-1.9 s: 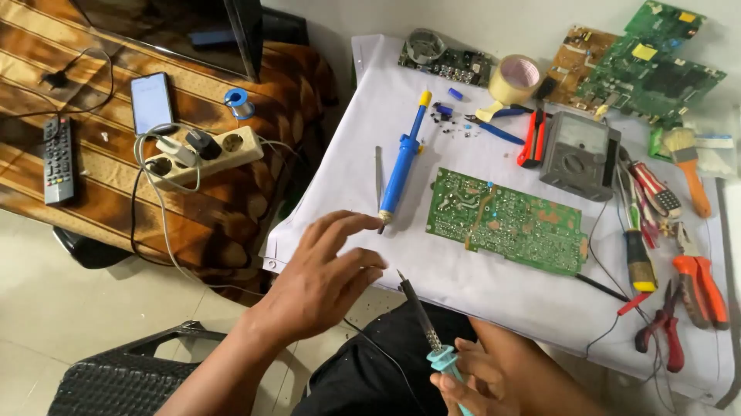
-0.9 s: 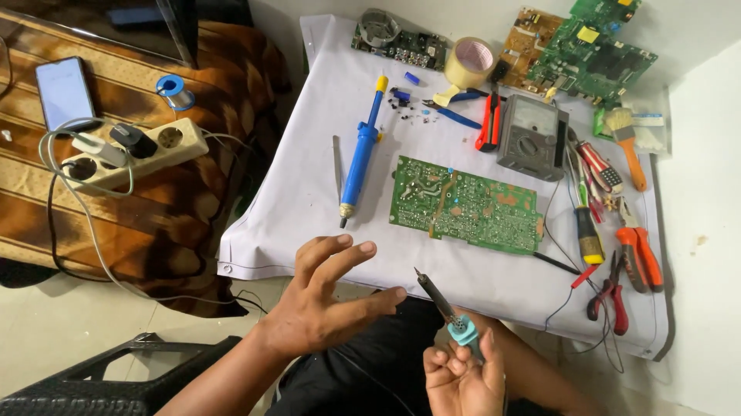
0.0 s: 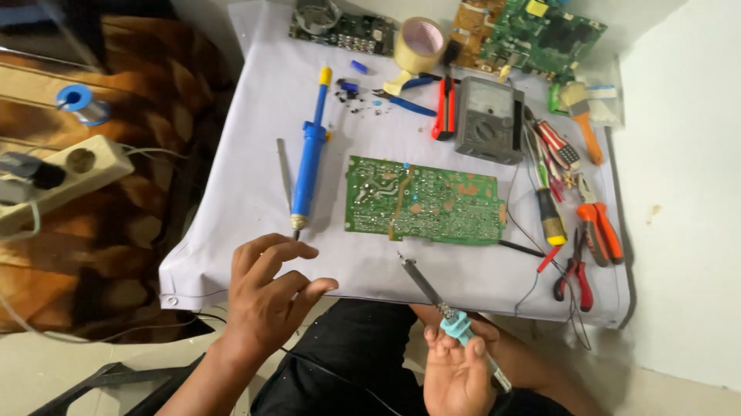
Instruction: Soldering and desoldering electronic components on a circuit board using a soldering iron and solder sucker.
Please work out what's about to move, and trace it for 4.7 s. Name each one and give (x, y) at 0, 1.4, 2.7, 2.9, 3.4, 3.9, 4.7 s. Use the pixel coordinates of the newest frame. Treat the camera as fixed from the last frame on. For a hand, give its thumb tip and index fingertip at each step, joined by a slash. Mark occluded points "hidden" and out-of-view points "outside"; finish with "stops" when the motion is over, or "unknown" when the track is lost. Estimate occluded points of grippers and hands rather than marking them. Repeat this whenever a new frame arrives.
soldering iron with light blue handle: (455, 324) (461, 294) (453, 288) (453, 287) (454, 281) (457, 284) (421, 329)
left hand: (331, 284)/(299, 297) (373, 255)/(374, 240) (374, 254)/(370, 240) (374, 253)/(370, 241) (373, 254)/(369, 240) (373, 255)/(368, 241) (294, 212)/(300, 205)
right hand: (479, 344)/(465, 358) (476, 301)/(477, 300) (466, 297)/(468, 301) (463, 299)/(463, 295) (461, 287)/(461, 284) (470, 292)/(471, 299) (449, 349)/(456, 331)

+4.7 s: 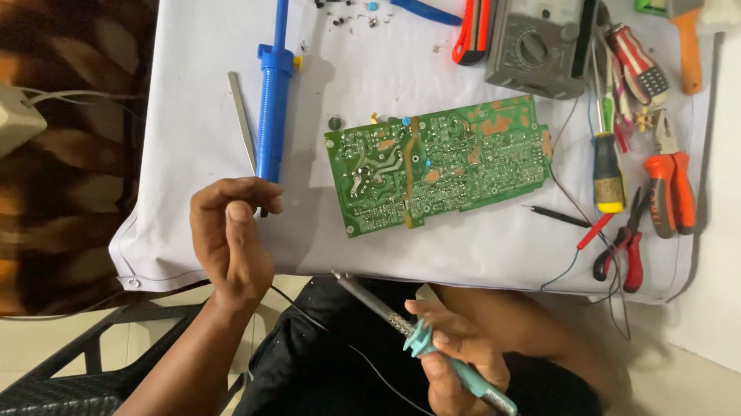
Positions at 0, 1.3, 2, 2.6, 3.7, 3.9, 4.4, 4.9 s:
soldering iron with light blue handle: (419, 339) (483, 297) (481, 295) (482, 296) (458, 339) (522, 322) (506, 340) (497, 300)
long green circuit board: (438, 165) (449, 159) (450, 158) (452, 158) (441, 169) (441, 169) (421, 195) (412, 202)
left hand: (242, 208)/(254, 192) (427, 195)/(407, 211) (424, 197)/(413, 210) (427, 199)/(419, 205) (245, 211)/(234, 183) (345, 253)/(329, 203) (305, 218)/(315, 178) (374, 222)/(355, 208)
right hand: (452, 365)/(463, 348) (498, 310)/(499, 314) (492, 308)/(495, 308) (494, 308)/(494, 308) (476, 358)/(472, 349) (539, 343)/(542, 337) (527, 360)/(528, 351) (516, 317)/(519, 311)

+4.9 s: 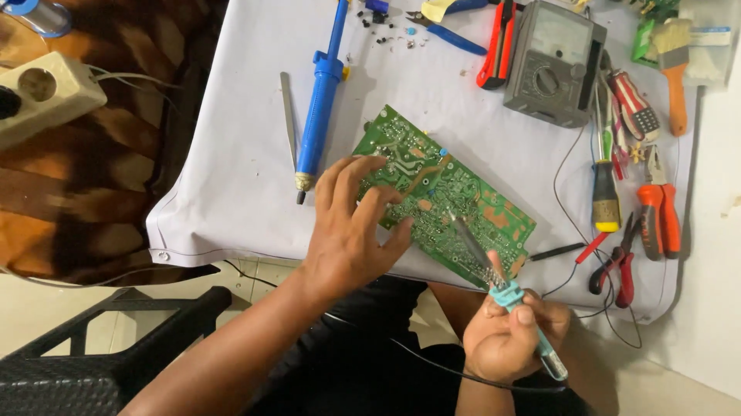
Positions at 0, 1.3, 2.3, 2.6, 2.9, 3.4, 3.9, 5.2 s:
soldering iron with light blue handle: (506, 295) (451, 284) (457, 283) (457, 284) (455, 286) (461, 282) stops
left hand: (405, 211)/(392, 195) (384, 206)/(380, 206) (383, 205)/(384, 200) (382, 204)/(381, 203) (378, 200)/(377, 200) (378, 217)/(381, 212) (379, 220)/(381, 212) (373, 218)/(377, 218)
right hand: (524, 310)/(526, 306) (463, 299)/(460, 299) (469, 296)/(474, 289) (470, 296)/(474, 291) (469, 296)/(470, 294) (475, 294)/(477, 291) (477, 293)/(477, 294) (480, 297)/(480, 296)

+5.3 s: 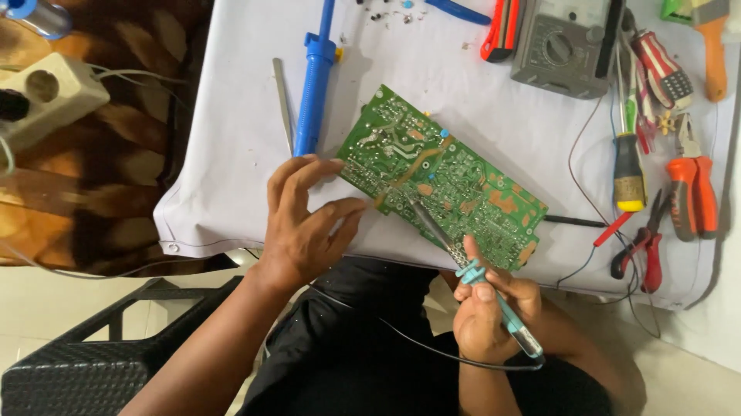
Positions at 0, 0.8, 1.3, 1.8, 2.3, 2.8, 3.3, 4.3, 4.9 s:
soldering iron with light blue handle: (471, 273) (475, 288) (366, 347) (489, 300) (493, 296) (490, 296) (511, 310) (468, 358) (535, 291)
blue and yellow solder sucker: (320, 65) (320, 65) (320, 65) (302, 69) (235, 211) (288, 283) (305, 288) (426, 370) (296, 182)
left hand: (355, 198)/(358, 200) (356, 23)/(364, 11) (177, 44)/(178, 18) (303, 99)/(284, 51) (236, 222)/(271, 195) (247, 298)/(304, 255) (301, 324)/(326, 266) outside/(411, 361) (330, 188)/(322, 182)
right hand: (487, 285)/(487, 284) (488, 301)/(482, 297) (377, 356)/(381, 344) (508, 314)/(505, 309) (511, 309)/(513, 304) (502, 315)/(503, 305) (532, 329)/(530, 321) (496, 400)/(494, 372) (548, 306)/(554, 303)

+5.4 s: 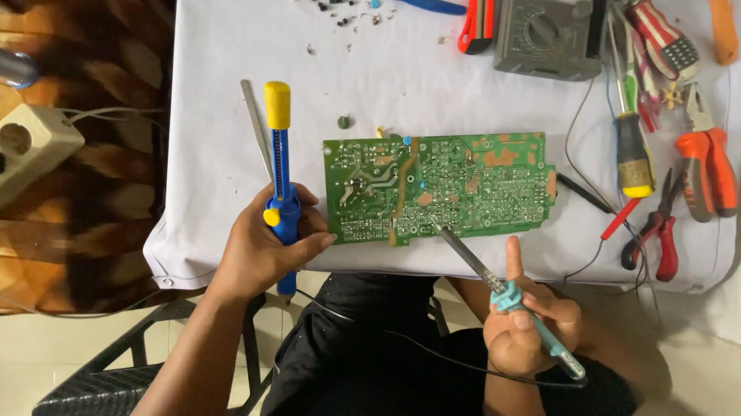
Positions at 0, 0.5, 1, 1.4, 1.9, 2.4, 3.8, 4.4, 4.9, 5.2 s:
soldering iron with light blue handle: (506, 298) (494, 294) (476, 291) (471, 290) (472, 290) (470, 291) stops
blue and yellow solder sucker: (282, 211) (280, 217) (282, 216) (283, 216) (282, 216) (281, 216) (278, 215) (267, 236) (350, 243) (358, 238)
left hand: (330, 240)/(312, 208) (327, 241)/(309, 210) (329, 241)/(310, 210) (328, 240)/(311, 210) (327, 240)/(310, 211) (327, 239)/(310, 210) (323, 237)/(305, 203) (286, 303)/(291, 194) (378, 314)/(366, 191) (389, 306)/(375, 187)
right hand: (524, 311)/(526, 308) (511, 305)/(517, 304) (491, 302)/(497, 303) (487, 301)/(490, 299) (490, 301)/(493, 301) (485, 302)/(486, 302) (487, 302)/(490, 303) (484, 304)/(489, 309) (488, 309)/(490, 316) (487, 307)/(490, 316)

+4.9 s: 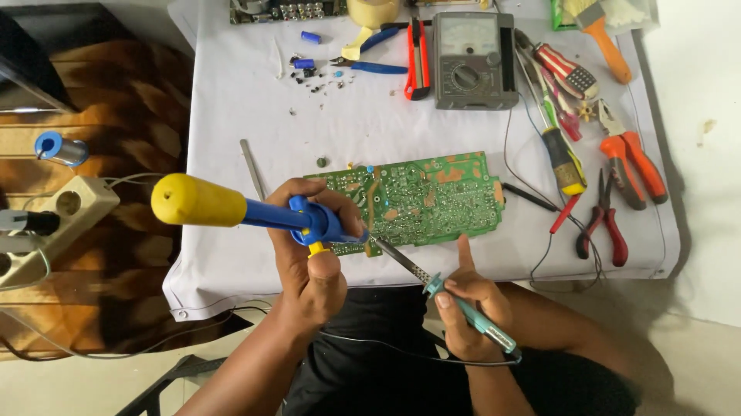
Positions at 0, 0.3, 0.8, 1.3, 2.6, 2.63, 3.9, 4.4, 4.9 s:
soldering iron with light blue handle: (434, 285) (434, 286) (435, 287) (549, 319) (422, 276) (422, 276) (416, 277) stops
long green circuit board: (403, 203) (403, 203) (403, 203) (403, 203) (394, 201) (394, 200) (383, 199) stops
blue and yellow solder sucker: (306, 222) (312, 219) (330, 229) (353, 343) (277, 225) stops
left hand: (322, 260)/(319, 192) (331, 256)/(326, 189) (353, 272)/(348, 209) (372, 402)/(366, 327) (310, 239)/(296, 216) stops
right hand: (446, 292)/(453, 301) (448, 293)/(453, 302) (452, 295)/(455, 300) (581, 350)/(550, 338) (435, 285)/(436, 281) (435, 285)/(438, 282) (429, 285)/(431, 283) stops

